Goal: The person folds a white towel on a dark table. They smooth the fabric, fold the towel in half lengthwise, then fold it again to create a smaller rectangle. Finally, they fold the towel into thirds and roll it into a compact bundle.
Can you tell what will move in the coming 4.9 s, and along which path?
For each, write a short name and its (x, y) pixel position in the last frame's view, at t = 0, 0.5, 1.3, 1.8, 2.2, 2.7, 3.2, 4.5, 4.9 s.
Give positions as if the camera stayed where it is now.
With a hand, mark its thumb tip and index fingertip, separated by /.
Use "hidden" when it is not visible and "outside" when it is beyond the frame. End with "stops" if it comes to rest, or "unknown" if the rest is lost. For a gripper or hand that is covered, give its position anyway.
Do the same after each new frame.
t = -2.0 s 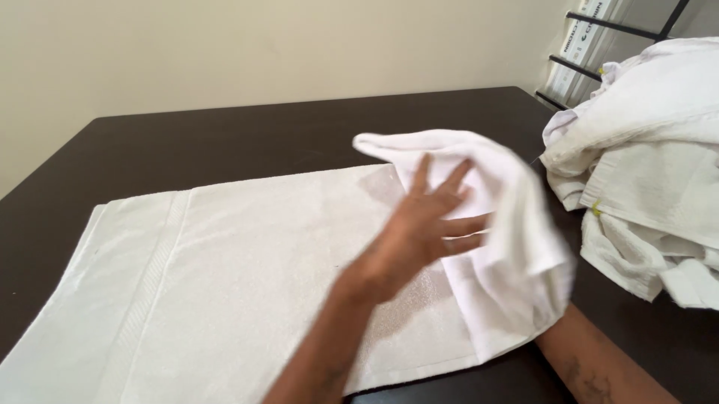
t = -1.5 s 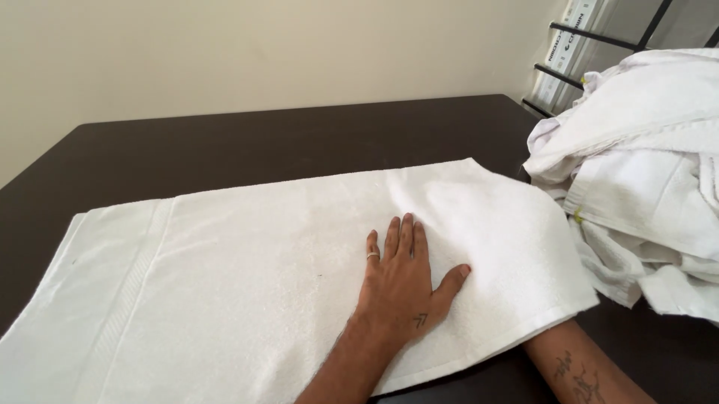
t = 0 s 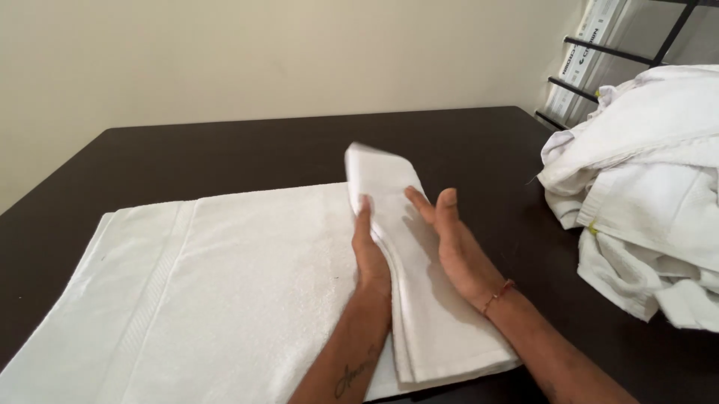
white towel with woven border: (275, 281) (276, 285) (268, 288) (267, 281) (274, 282) (271, 280) (266, 281) (290, 270) (293, 268)
left hand: (374, 203)/(389, 225) (395, 246)/(372, 203) (359, 245)/(336, 196) (370, 242)/(374, 200) (394, 242)/(369, 202) (383, 252)/(362, 205) (366, 245)/(351, 202) (431, 181)/(405, 162) (426, 173)/(393, 157)
right hand: (464, 189)/(417, 188) (443, 227)/(433, 215) (393, 283)/(411, 234) (446, 385)/(448, 287) (496, 351)/(480, 277) (464, 350)/(456, 274) (418, 340)/(420, 288) (396, 376)/(389, 332) (407, 387)/(409, 341)

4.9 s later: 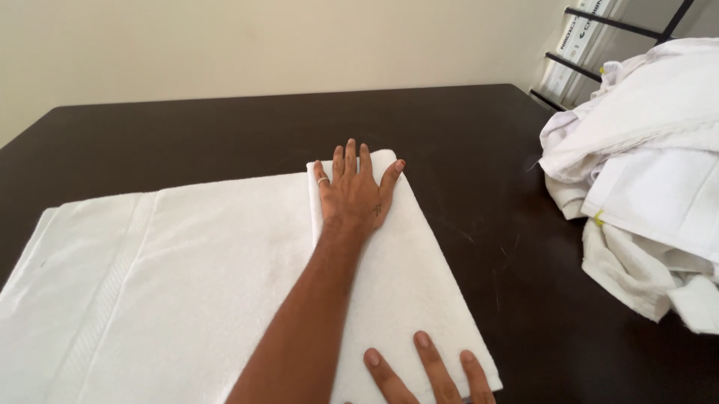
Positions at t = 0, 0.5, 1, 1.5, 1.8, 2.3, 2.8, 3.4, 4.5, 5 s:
white towel with woven border: (242, 283) (223, 304) (209, 305) (208, 315) (209, 308) (222, 295) (226, 287) (220, 295) (217, 291) (226, 293)
left hand: (400, 167)/(364, 146) (359, 240)/(318, 197) (351, 265)/(308, 215) (341, 259)/(299, 218) (342, 255)/(311, 218) (333, 254)/(327, 228) (394, 314)/(324, 227) (408, 350)/(323, 229) (405, 369)/(351, 232) (407, 371)/(347, 239)
right hand: outside/(376, 364) outside/(376, 358) (349, 330)/(365, 251) outside/(342, 339) outside/(306, 387) (346, 249)/(350, 211) (312, 208)/(344, 164) (323, 222)/(341, 179) (366, 223)/(375, 190) (348, 194)/(370, 163)

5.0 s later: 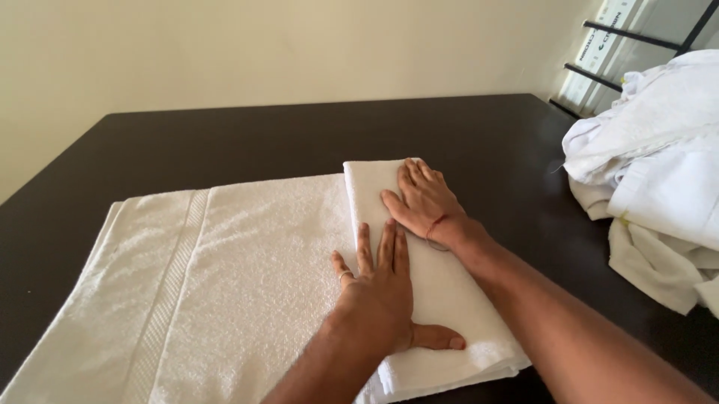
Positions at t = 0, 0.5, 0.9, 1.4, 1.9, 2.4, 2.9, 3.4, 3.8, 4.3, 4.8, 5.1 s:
white towel with woven border: (279, 281) (281, 283) (284, 287) (284, 294) (285, 290) (293, 281) (291, 282) (342, 276) (350, 277) (354, 275) (344, 276) (340, 273)
left hand: (459, 354)/(395, 233) (458, 358)/(397, 232) (464, 366)/(399, 239) (458, 337)/(382, 248) (373, 316)/(326, 258) (121, 345)/(51, 356) (87, 344)/(46, 351) (283, 343)/(294, 291) (329, 353)/(340, 311) (363, 383)/(304, 313) (313, 361)/(305, 334) (314, 346)/(311, 338)
right hand: (388, 193)/(407, 165) (406, 221)/(410, 187) (426, 266)/(434, 222) (425, 299)/(428, 246) (382, 387)/(371, 291) (376, 392)/(362, 301) (372, 389)/(361, 303) (372, 393)/(359, 304) (374, 393)/(361, 304) (339, 274)/(363, 290) (323, 270)/(341, 233) (321, 269)/(327, 240)

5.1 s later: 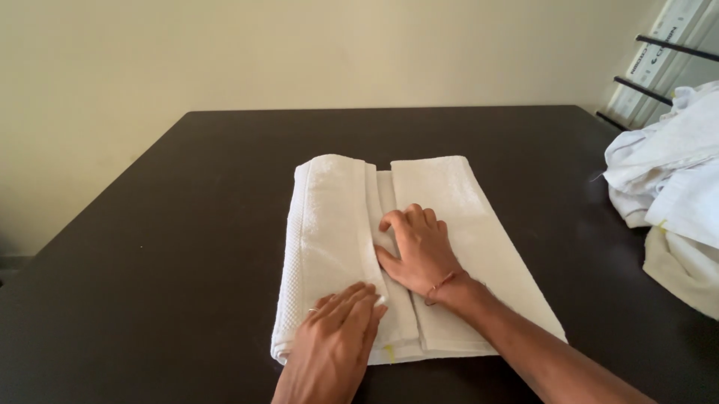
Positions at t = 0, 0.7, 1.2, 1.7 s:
left hand: (378, 308)/(374, 303) (385, 322)/(375, 309) (418, 353)/(372, 294) (398, 332)/(385, 305)
right hand: (379, 251)/(386, 226) (351, 187)/(365, 198) (347, 193)/(383, 177) (368, 193)/(391, 175)

